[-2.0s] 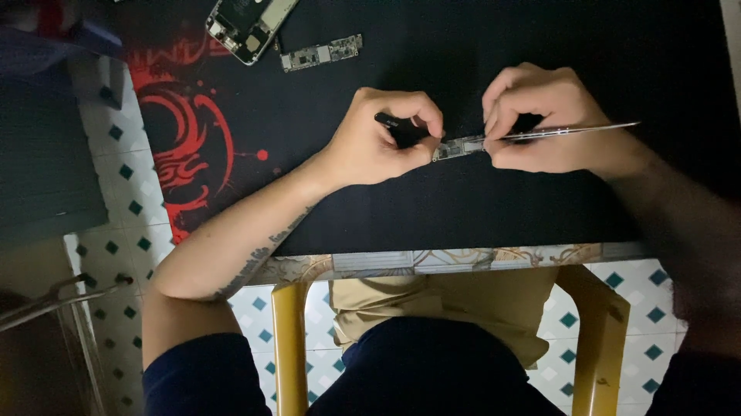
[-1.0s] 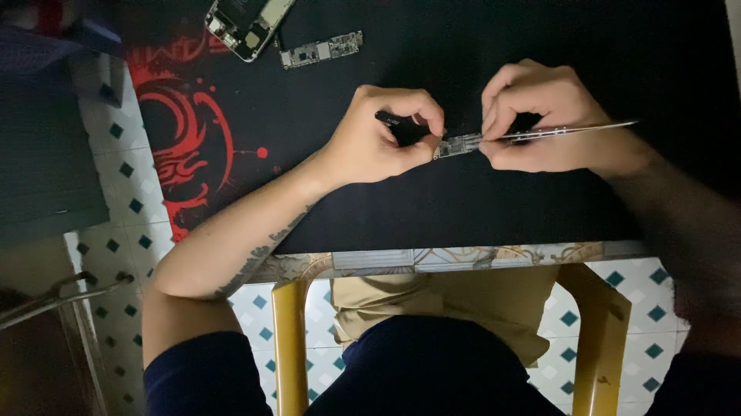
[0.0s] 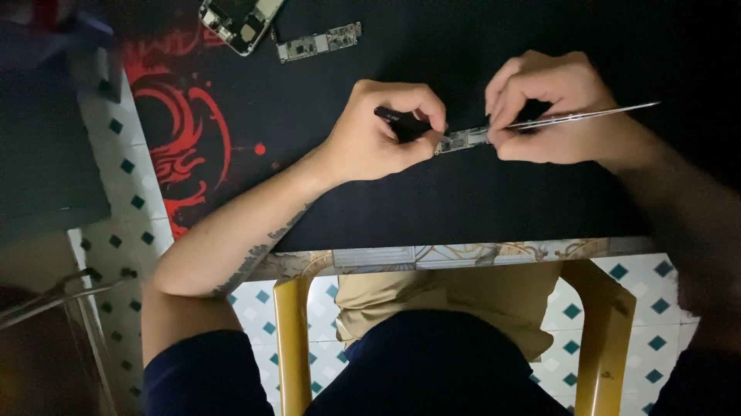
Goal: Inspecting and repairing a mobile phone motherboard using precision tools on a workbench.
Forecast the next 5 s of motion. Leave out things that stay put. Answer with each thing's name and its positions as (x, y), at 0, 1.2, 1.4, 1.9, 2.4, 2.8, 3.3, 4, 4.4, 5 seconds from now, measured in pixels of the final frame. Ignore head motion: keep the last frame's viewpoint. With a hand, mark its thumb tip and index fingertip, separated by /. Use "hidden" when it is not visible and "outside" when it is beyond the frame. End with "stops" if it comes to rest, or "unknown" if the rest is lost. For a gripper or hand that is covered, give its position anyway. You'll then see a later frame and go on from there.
silver perforated tweezers: (567, 119) (564, 120) (563, 122) (560, 122) (558, 122) (554, 123) (551, 126) (558, 124) stops

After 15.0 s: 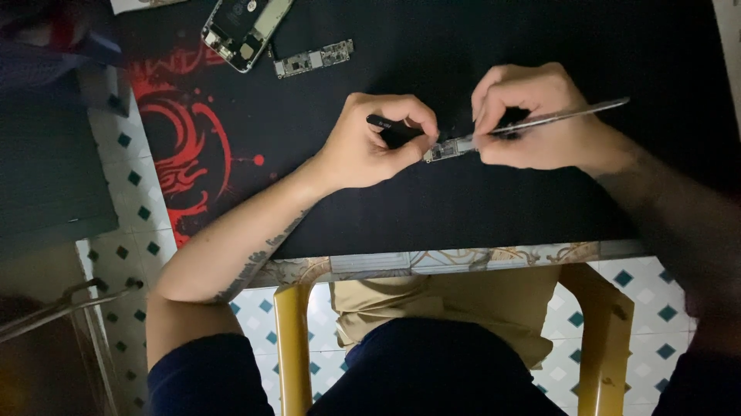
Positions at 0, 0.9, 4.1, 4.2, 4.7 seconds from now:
silver perforated tweezers: (545, 119) (544, 116) hidden hidden (611, 70)
black precision tweezers: (393, 125) (393, 125) (442, 143) (440, 142) (432, 138)
left hand: (432, 135)/(434, 141) (431, 133)/(434, 142) (470, 151)/(481, 155) (456, 148)/(477, 148) (473, 148)/(472, 152)
right hand: (473, 143)/(482, 133) (471, 140)/(483, 130) (402, 401)/(363, 408) (493, 198)/(464, 202) (526, 88)/(536, 84)

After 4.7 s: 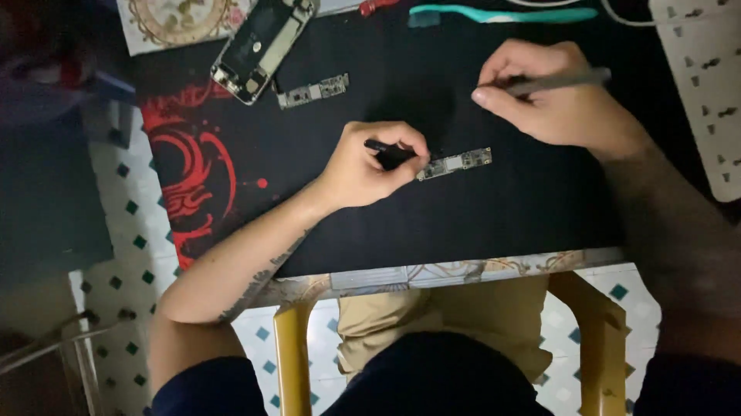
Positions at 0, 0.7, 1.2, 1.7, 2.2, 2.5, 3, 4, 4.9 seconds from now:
silver perforated tweezers: (544, 82) (425, 108) (547, 81) (533, 108) stops
right hand: (474, 101)/(483, 97) (452, 107)/(443, 103) (480, 108)/(486, 96) (480, 154)/(490, 141) (476, 153)/(485, 142) (478, 153)/(487, 143) (478, 148)/(486, 138) stops

